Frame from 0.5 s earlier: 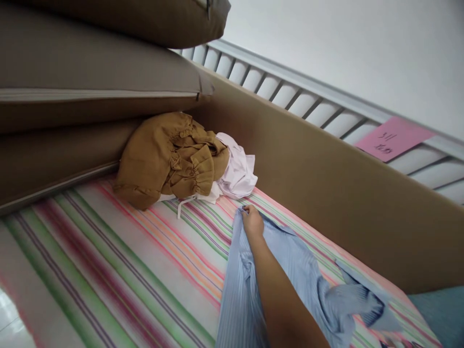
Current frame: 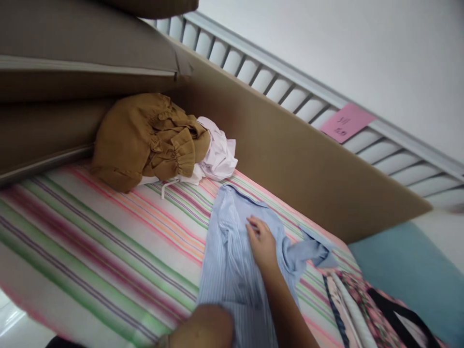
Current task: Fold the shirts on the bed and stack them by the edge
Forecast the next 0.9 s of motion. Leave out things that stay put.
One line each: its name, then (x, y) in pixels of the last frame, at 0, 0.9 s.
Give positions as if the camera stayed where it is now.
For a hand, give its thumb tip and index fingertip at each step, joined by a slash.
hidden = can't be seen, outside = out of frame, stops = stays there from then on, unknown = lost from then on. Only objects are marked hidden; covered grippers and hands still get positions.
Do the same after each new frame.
light blue striped shirt: (243, 271) (262, 328)
right hand: (249, 227)/(247, 220) outside

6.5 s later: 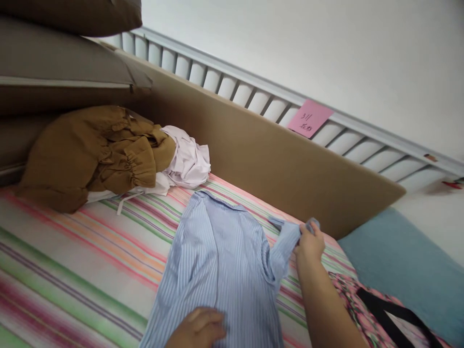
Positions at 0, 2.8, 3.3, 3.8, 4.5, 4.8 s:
light blue striped shirt: (223, 280) (199, 292) (201, 288) outside outside outside
left hand: outside/(226, 336) (241, 212)/(239, 205) (249, 212)/(243, 212) (265, 237)/(265, 224) outside outside/(183, 344)

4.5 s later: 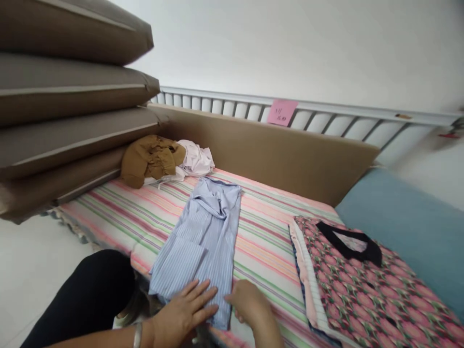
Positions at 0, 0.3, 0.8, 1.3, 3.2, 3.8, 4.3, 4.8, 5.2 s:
left hand: (197, 340)/(222, 313) (187, 229)/(191, 226) (196, 199)/(194, 201) (207, 197)/(212, 191) (173, 209)/(176, 213) (162, 195)/(164, 192) (190, 297)/(192, 297) (174, 279)/(183, 267) (173, 267)/(175, 265)
right hand: (231, 296)/(231, 306) (216, 253)/(211, 261) (215, 251)/(211, 255) (215, 252)/(211, 255) (217, 248)/(214, 251) (217, 247)/(215, 250) (219, 239)/(218, 243) (223, 243)/(223, 241) (221, 245)/(221, 243)

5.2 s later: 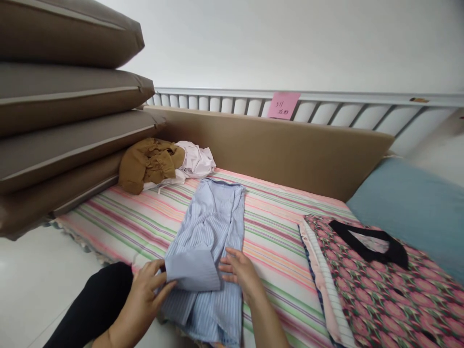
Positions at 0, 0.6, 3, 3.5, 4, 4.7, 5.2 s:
light blue striped shirt: (210, 249) (211, 246) (196, 260) (150, 318) (177, 259) (202, 238) (207, 224)
left hand: (176, 282)/(178, 279) (197, 283)/(203, 292) (157, 294)/(160, 298) outside (146, 254)/(148, 255) (189, 203)/(191, 202) (201, 199)/(201, 193)
right hand: (227, 253)/(227, 250) (235, 243)/(230, 243) (211, 312)/(222, 315) unknown

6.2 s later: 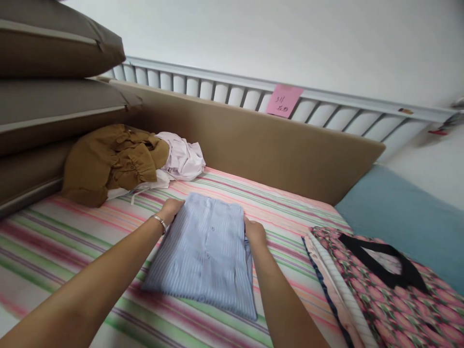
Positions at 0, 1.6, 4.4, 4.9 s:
light blue striped shirt: (207, 251) (206, 249) (228, 325) (230, 327)
left hand: (186, 199)/(184, 202) (171, 251)/(169, 259) (211, 252)/(205, 244) (212, 256)/(216, 252)

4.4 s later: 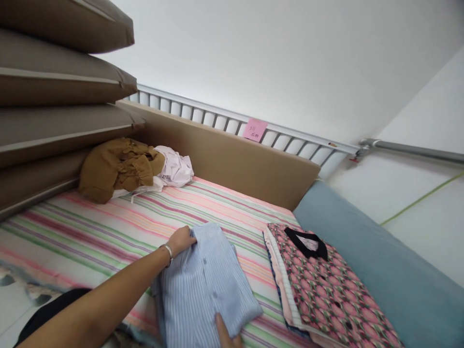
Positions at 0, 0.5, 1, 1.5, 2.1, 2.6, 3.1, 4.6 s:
light blue striped shirt: (203, 288) (204, 288) (208, 273) (326, 235) (325, 278) (322, 280) hidden (327, 282)
left hand: (194, 238)/(190, 234) (194, 241)/(198, 239) (204, 226)/(203, 225) (310, 178)/(301, 175) (195, 254)/(199, 245) (188, 261)/(190, 250) (187, 261)/(189, 251) (295, 240)/(291, 235)

